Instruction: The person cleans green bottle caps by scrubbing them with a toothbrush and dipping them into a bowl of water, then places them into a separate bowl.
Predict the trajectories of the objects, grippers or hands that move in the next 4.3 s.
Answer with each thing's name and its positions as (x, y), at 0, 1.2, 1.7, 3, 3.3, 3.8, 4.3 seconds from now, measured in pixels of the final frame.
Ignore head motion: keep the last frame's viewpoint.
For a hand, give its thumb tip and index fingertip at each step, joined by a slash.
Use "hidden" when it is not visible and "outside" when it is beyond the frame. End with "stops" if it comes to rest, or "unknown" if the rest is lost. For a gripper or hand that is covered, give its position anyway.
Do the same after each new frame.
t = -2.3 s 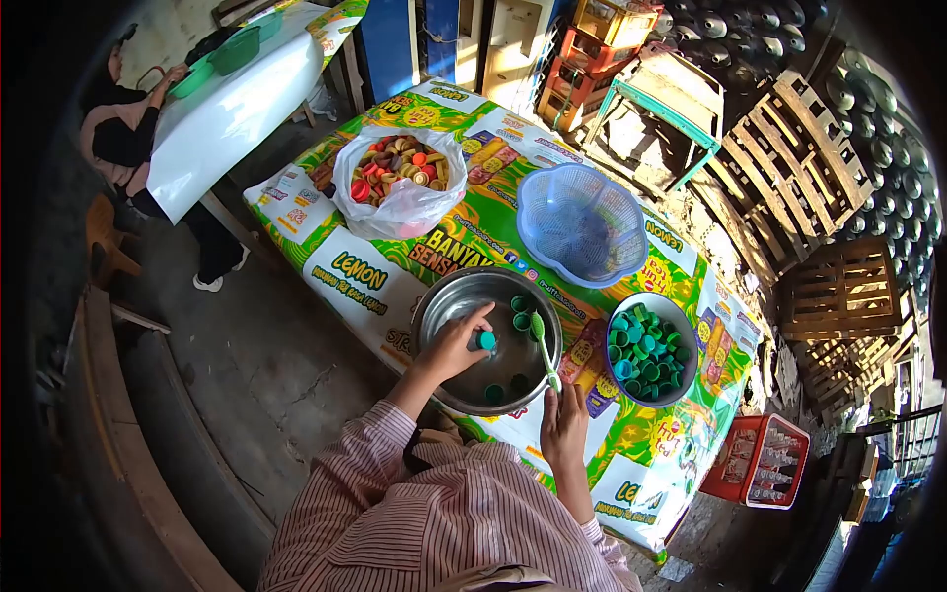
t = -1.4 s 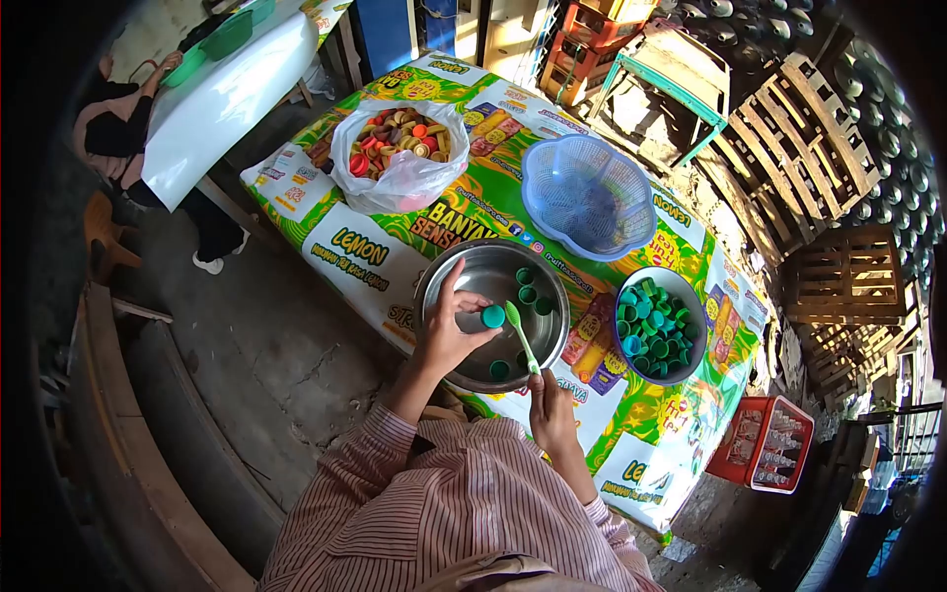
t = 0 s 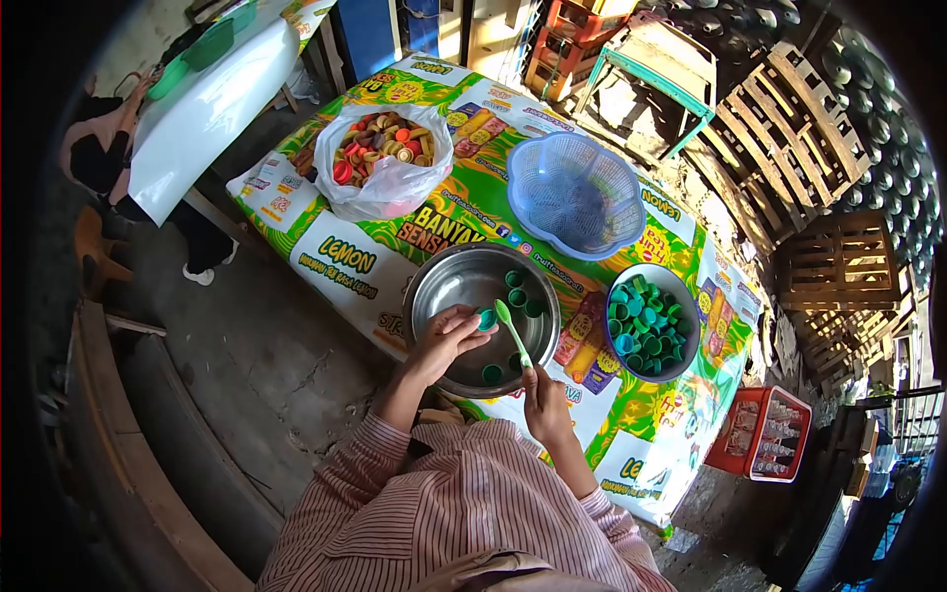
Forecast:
green and white toothbrush: (513, 334) (502, 340) (501, 341) (499, 343) (504, 342) (506, 340) (499, 346)
teal-green bottle cap: (484, 318) (473, 319) (469, 320) (468, 320) (462, 322) (464, 325) (464, 331)
left hand: (475, 322)/(486, 306) (464, 314)/(473, 307) (467, 325)/(475, 313) (459, 317)/(472, 315) (453, 307)/(460, 336) (458, 304)/(462, 340) (460, 311)/(461, 342)

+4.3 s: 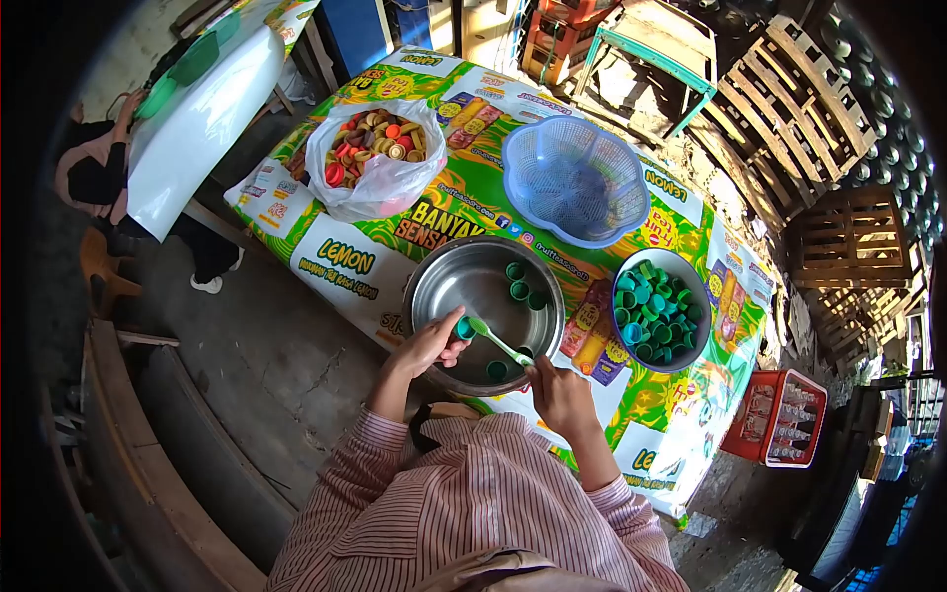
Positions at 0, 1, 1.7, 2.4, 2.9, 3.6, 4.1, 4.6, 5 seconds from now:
green and white toothbrush: (500, 343) (493, 336) (518, 319) (496, 333) (492, 343) (504, 329) (543, 342) (564, 348) (537, 361)
teal-green bottle cap: (465, 329) (470, 314) (470, 314) (466, 309) (465, 317) (481, 305) (475, 304) (460, 299) hidden
left hand: (460, 309)/(462, 340) (456, 318)/(473, 302) (463, 324)/(474, 303) (459, 318)/(465, 297) (456, 299)/(453, 328) (484, 295)/(465, 311) (476, 318)/(477, 294) (456, 311)/(457, 289) (521, 387)/(526, 359)
right hand: (529, 371)/(541, 374) (513, 367)/(516, 382) (538, 352)/(541, 369) (517, 367)/(523, 378) (525, 367)/(538, 370) (535, 362)/(529, 342) (563, 375)/(563, 364) (568, 386)/(586, 370) (518, 385)/(543, 365)

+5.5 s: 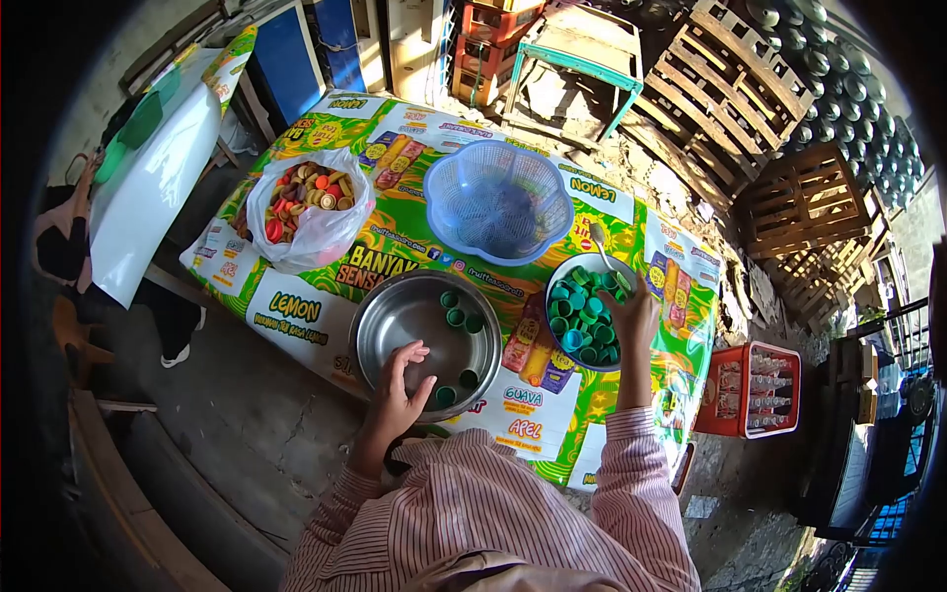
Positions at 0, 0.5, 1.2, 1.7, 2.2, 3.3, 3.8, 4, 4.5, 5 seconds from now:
green and white toothbrush: (607, 262) (628, 367) (534, 351) (503, 344) (503, 318) (444, 356) (438, 359) (449, 348) (447, 339) (431, 350)
green bottle cap: (454, 317) (454, 317) (427, 344) (420, 346) (420, 338) (418, 346) (419, 350) (420, 342) (425, 341) (415, 338)
left hand: (432, 379)/(417, 342) (445, 333)/(445, 316) (427, 355)/(425, 341) (421, 358)/(424, 334) (425, 353)/(422, 319) (428, 356)/(382, 294) (427, 360)/(384, 298) (426, 357)/(404, 306) (413, 348)/(420, 333) (400, 336)/(409, 335)
right hand: (606, 292)/(634, 275) (605, 372)/(611, 392) (518, 372)/(527, 380) (480, 374)/(496, 387) (498, 363)/(489, 361) (472, 399)/(463, 365) (466, 402)/(456, 369) (473, 396)/(469, 360) (465, 388)/(462, 355) (455, 396)/(449, 362)

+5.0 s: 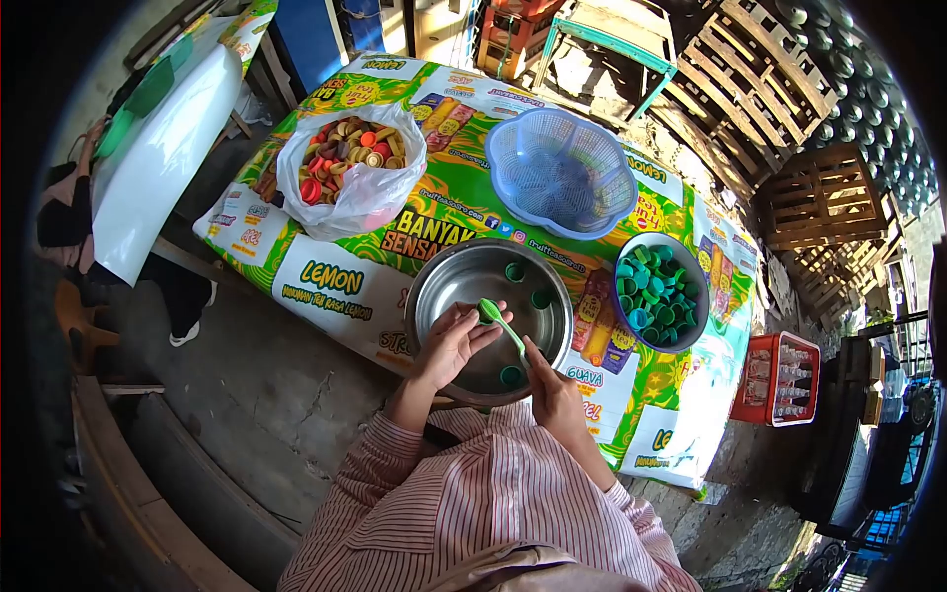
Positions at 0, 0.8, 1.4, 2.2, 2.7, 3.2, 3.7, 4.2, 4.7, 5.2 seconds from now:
left hand: (472, 311)/(483, 310) (474, 321)/(479, 297) (461, 307)/(481, 304) (457, 310)/(480, 318) (455, 306)/(484, 323) (465, 310)/(487, 309) (458, 308)/(481, 316) (462, 308)/(489, 323) (466, 309)/(487, 319) (468, 310)/(484, 335)

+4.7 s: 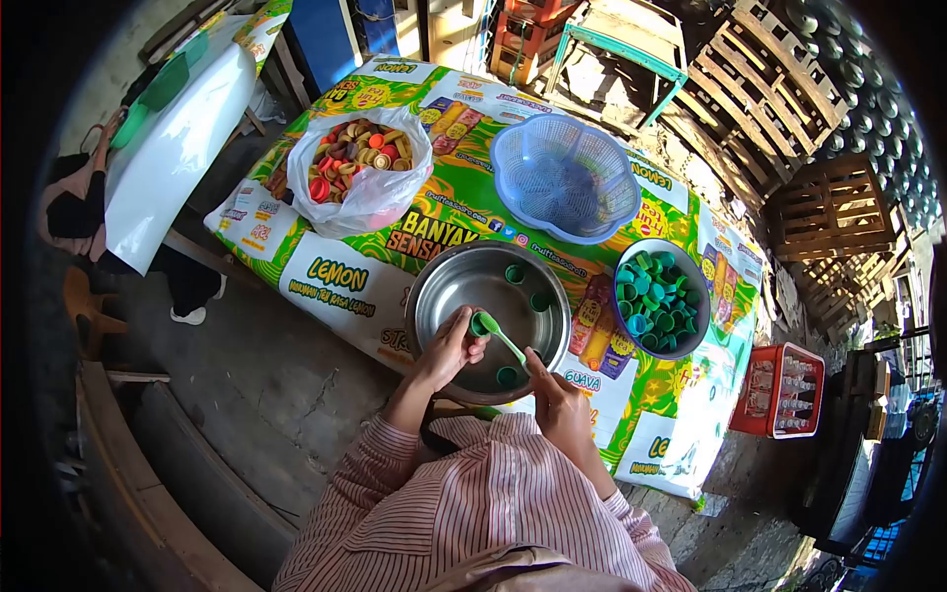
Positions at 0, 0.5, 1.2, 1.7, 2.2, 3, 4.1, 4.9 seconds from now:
green and white toothbrush: (505, 339) (503, 342) (504, 345) (503, 347) (502, 357) (533, 360) (632, 392) (627, 369)
green bottle cap: (479, 323) (477, 326) (476, 331) (470, 338) (473, 343) (491, 317) (657, 270) hidden
left hand: (464, 308)/(484, 319) (466, 309)/(481, 334) (460, 322)/(483, 336) (465, 314)/(469, 354) (486, 321)/(467, 354) (497, 312)/(485, 319) (661, 288)/(660, 260) (525, 307)/(527, 290)
right hand: (532, 386)/(527, 353) (538, 388)/(530, 353) (536, 395)/(531, 358) (543, 389)/(529, 358) (557, 388)/(534, 357) (570, 397)/(564, 366) (630, 428)/(639, 411) (627, 406)/(630, 389)

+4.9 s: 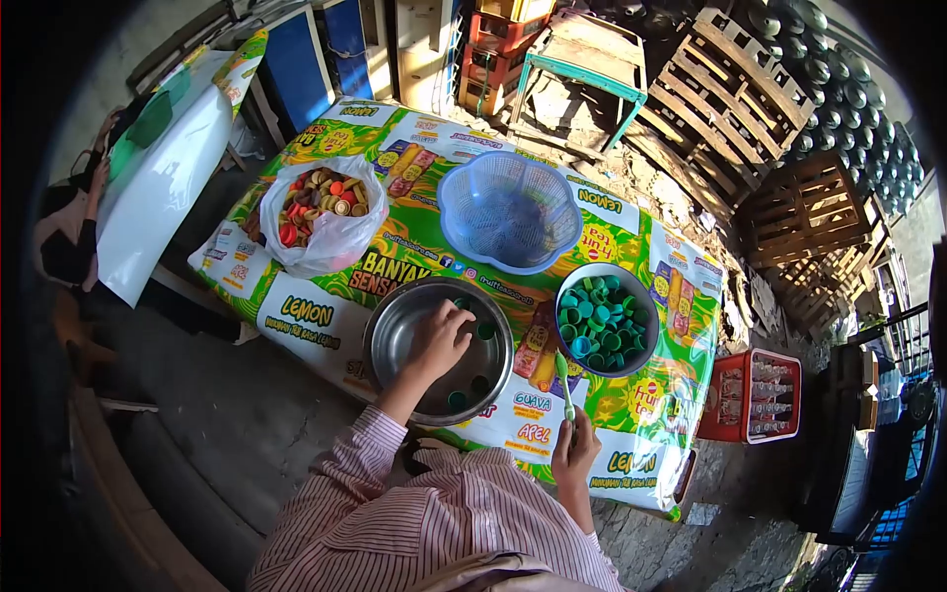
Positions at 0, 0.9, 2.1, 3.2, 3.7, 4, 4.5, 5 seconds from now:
green and white toothbrush: (565, 388) (549, 391) (487, 373) (452, 368) (457, 366) (463, 360) (462, 356) (459, 367)
green bottle cap: (485, 330) (444, 348) (423, 356) (431, 357) stops
left hand: (470, 336)/(470, 320) (455, 351)/(438, 310) (431, 366)/(428, 344) (422, 365)/(428, 346) (422, 364)/(429, 348) (420, 364)/(429, 348) (425, 364)/(434, 349) (424, 361)/(431, 342)
right hand: (567, 422)/(569, 407) (556, 423)/(556, 408) (505, 409)/(506, 393) (485, 412)/(474, 380) (486, 411)/(476, 379) (489, 411)/(484, 374) (486, 410)/(479, 374) (487, 411)/(477, 378)

